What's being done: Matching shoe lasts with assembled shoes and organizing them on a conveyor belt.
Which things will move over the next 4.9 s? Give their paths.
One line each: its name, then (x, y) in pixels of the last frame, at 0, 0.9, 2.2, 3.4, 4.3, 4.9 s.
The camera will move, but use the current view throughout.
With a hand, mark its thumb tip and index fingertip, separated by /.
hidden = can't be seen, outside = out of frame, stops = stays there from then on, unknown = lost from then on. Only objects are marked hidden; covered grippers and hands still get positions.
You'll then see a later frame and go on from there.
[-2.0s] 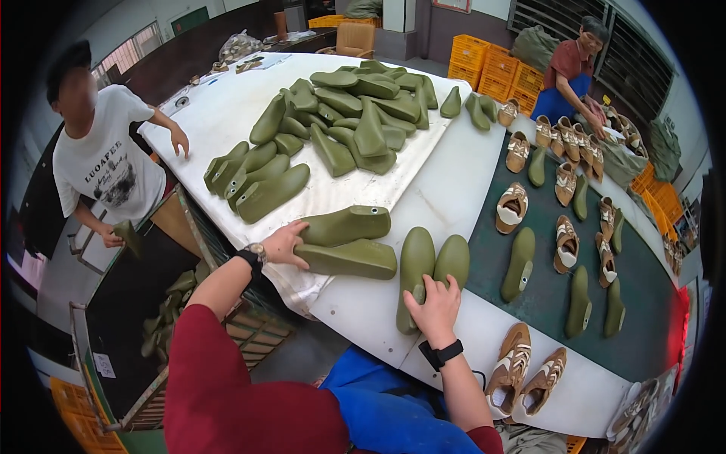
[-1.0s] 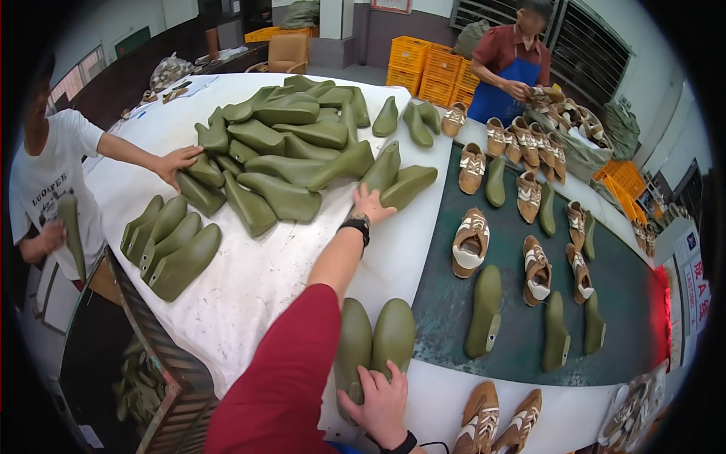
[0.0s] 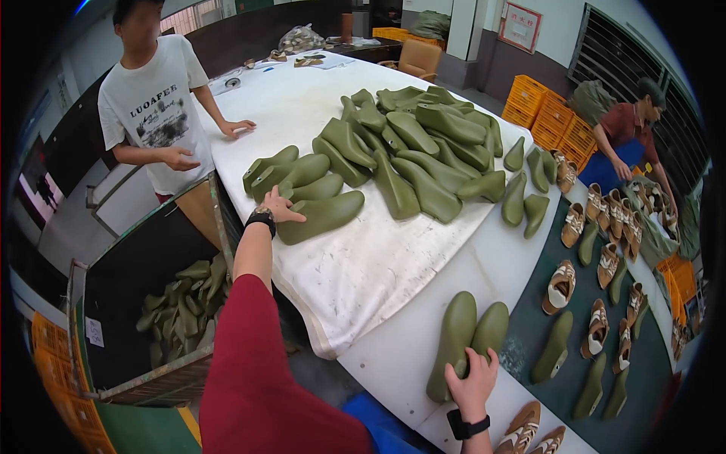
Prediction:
green plastic shoe last: (534, 215) (534, 215) (534, 215) (534, 215) (569, 277) (559, 252)
three green shoe lasts: (310, 194) (340, 231) (425, 315) (430, 318) stops
two green shoe lasts: (270, 171) (270, 171) (270, 171) (337, 217) (378, 260) (379, 257)
left hand: (303, 223)/(291, 206) (328, 229)/(313, 205) (370, 288)/(361, 253) (309, 236)/(297, 226) (342, 270)/(338, 245) (341, 275)/(338, 248)
right hand: (451, 367)/(469, 353) (451, 366)/(469, 351) (468, 353)/(487, 342) (464, 365)/(485, 355) (553, 292)/(552, 308) (573, 276)/(566, 276)

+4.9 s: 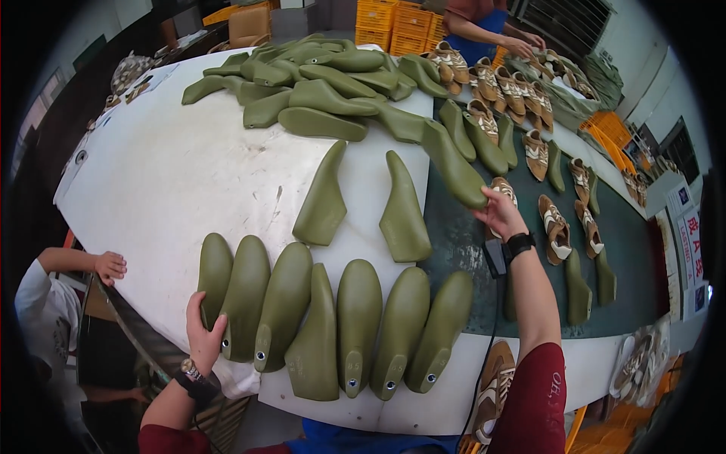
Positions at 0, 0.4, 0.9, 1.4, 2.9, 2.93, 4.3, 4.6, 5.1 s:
green plastic shoe last: (454, 166) (400, 142) (400, 142) (400, 142) (400, 142) (400, 142) hidden hidden hidden
green plastic shoe last: (441, 330) (441, 330) (441, 330) (441, 330) (441, 330) (441, 330) (450, 251) (469, 265) (473, 269)
green plastic shoe last: (403, 211) (403, 211) (376, 166) (374, 160) hidden hidden hidden hidden hidden
green plastic shoe last: (321, 197) (321, 197) (321, 197) (314, 176) (339, 159) stops
left hand: (220, 320)/(202, 295) (224, 320)/(206, 294) (226, 323)/(206, 296) (230, 323)/(207, 295) (383, 376)/(382, 345) (388, 374)/(388, 342) (392, 365)/(384, 334) (411, 365)/(404, 334) (403, 367)/(395, 335)
right hand: (483, 187)/(473, 189) (424, 189)/(433, 171) (414, 186)/(401, 157) (339, 225)/(325, 205) outside outside/(408, 453) (443, 277)/(448, 254) (474, 297)/(473, 272) (491, 443)/(499, 418)

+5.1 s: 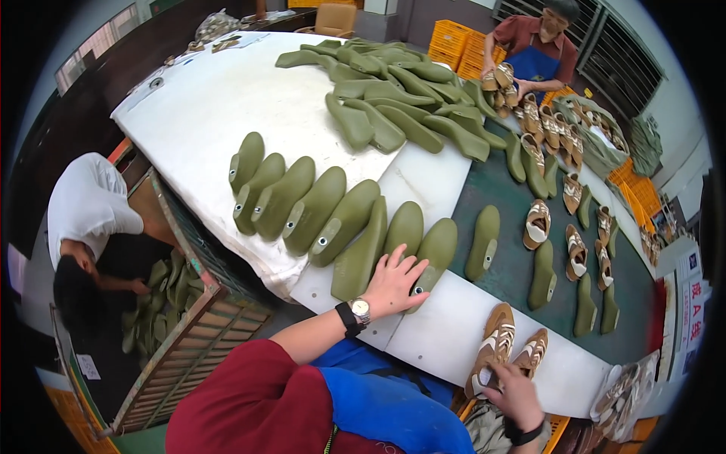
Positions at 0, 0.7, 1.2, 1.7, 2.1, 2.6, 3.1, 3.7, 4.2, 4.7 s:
brown and white sneaker: hidden hidden hidden hidden hidden hidden (592, 365) (548, 371) (537, 345) (537, 345)
brown and white sneaker: hidden hidden hidden (465, 138) (439, 186) (469, 197) (503, 370) (430, 342) (390, 344) (406, 351)
brown and white sneaker: hidden hidden hidden hidden hidden hidden hidden (503, 397) (539, 399) (519, 403)
left hand: (424, 294)/(425, 262) (414, 297)/(417, 264) (413, 293)/(420, 254) (445, 90)/(412, 63) (430, 162)/(419, 146) (468, 165)/(457, 143) (551, 357)/(576, 326) (505, 357)/(524, 339) (432, 250)/(440, 268) (411, 268)/(449, 306)
right hand: (485, 393)/(495, 368) (453, 403)/(469, 390) (500, 373)/(515, 353) (516, 186)/(501, 202) (457, 186)/(449, 189) (468, 183)/(456, 176) (485, 376)/(488, 365) (446, 418)/(432, 403) (522, 412)/(554, 398) (506, 415)/(527, 378)

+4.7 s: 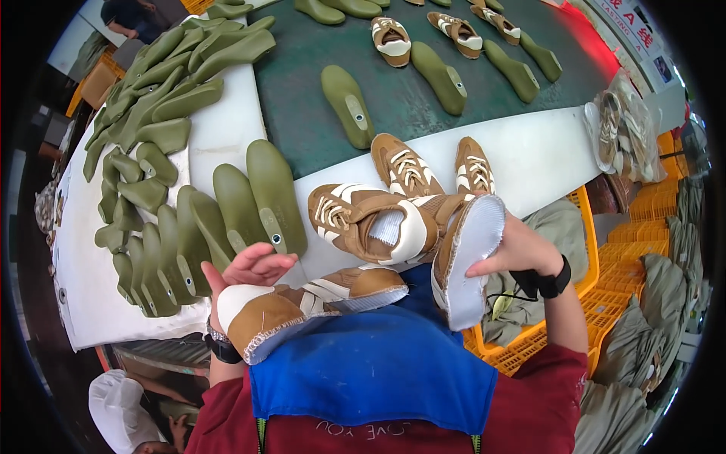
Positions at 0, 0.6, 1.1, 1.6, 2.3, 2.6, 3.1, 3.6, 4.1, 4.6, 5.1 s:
brown and white sneaker: (372, 224) (372, 224) (372, 224) (372, 224) (367, 212) (369, 202) (345, 204) stops
brown and white sneaker: (276, 318) (290, 312) (308, 309) (310, 319) (297, 302) (310, 305) (250, 293) (305, 231) (392, 211) hidden hidden
brown and white sneaker: (361, 289) (361, 289) (361, 289) (361, 289) (361, 289) (361, 289) (361, 294) (377, 297) (521, 162) (329, 185) (292, 234)
brown and white sneaker: (467, 259) (564, 237) (529, 194) (536, 160) (544, 179) stops
brown and white sneaker: (445, 213) (498, 218) (509, 180) stops
left hand: (197, 263)/(269, 245) (314, 277)/(329, 259) (309, 262)/(330, 257) (281, 361)/(321, 287) (278, 349)/(292, 271) (290, 347)/(303, 277) (233, 350)/(248, 259) (325, 274)/(246, 194) (379, 246)/(406, 242) (370, 231)/(361, 163) (283, 226)/(322, 195)
right hand: (471, 275)/(464, 211) (573, 232)/(576, 193) (541, 192)/(533, 193) (544, 165)/(551, 152) (414, 262)/(421, 239) (405, 271)/(417, 244) (389, 314)/(384, 277) (434, 318)/(428, 282) (565, 190)/(540, 175) (378, 284)/(373, 257) (350, 225)/(344, 193)

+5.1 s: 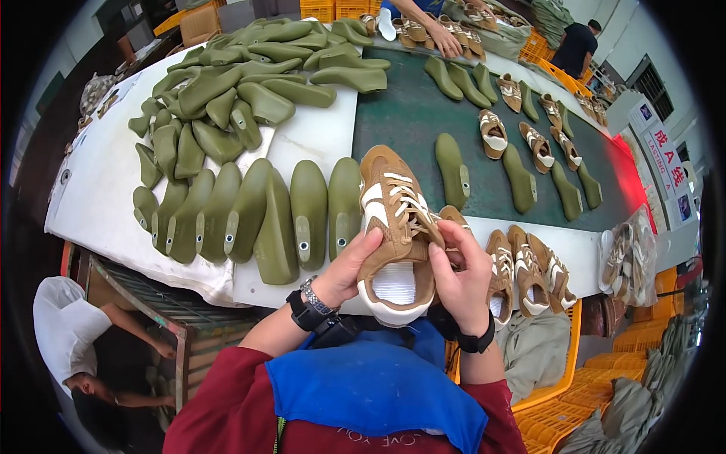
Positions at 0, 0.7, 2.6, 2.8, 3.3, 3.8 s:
brown and white sneaker: (396, 233) (398, 238) (434, 139) (432, 143) (435, 127) (435, 127)
left hand: (380, 227)/(404, 222) (380, 231)/(378, 203) (338, 243)/(333, 204) (320, 265)/(309, 227) (323, 256)/(315, 223) (339, 240)/(329, 210)
right hand: (431, 247)/(438, 223) (422, 239)/(430, 222) (437, 163)/(439, 149) (437, 150)/(439, 142) (383, 174)/(374, 162) (341, 219)/(342, 214)

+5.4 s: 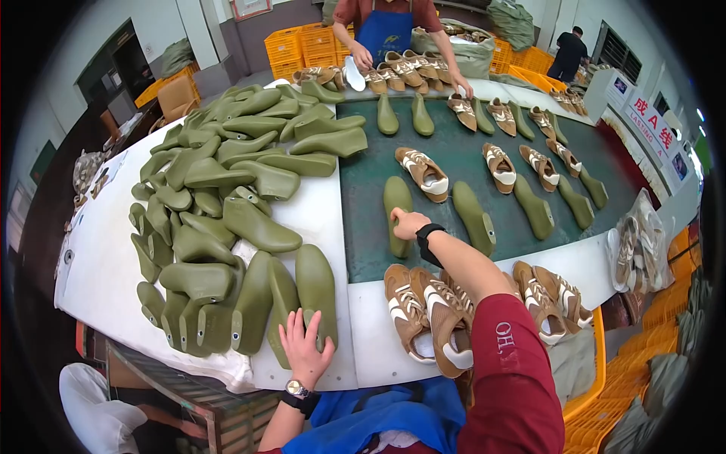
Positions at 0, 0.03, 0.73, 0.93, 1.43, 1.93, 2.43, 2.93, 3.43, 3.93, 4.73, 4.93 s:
green plastic shoe last: (398, 213) (398, 213) (421, 218) stops
brown and white sneaker: (444, 322) (444, 322) (444, 322) (444, 322) (453, 314) (437, 287) (430, 175) (389, 186) (391, 175) stops
left hand: (325, 340)/(317, 314) (325, 340)/(316, 314) (323, 340)/(314, 313) (322, 341)/(313, 313) (369, 350)/(363, 322) (387, 370)/(386, 345) (370, 369)/(364, 354) (371, 370)/(365, 355) (370, 369)/(364, 355) (369, 371)/(363, 356) (372, 367)/(372, 350) (404, 369)/(407, 344)
right hand: (399, 231)/(395, 221) (401, 230)/(397, 219) (444, 248)/(436, 231) (493, 329)/(486, 311) (457, 366)/(467, 353) (466, 311)/(474, 289) (430, 175)/(439, 170) (390, 205)/(388, 196) (386, 227)/(384, 231) (369, 229)/(356, 215) (475, 367)/(480, 345) (464, 364)/(468, 345)

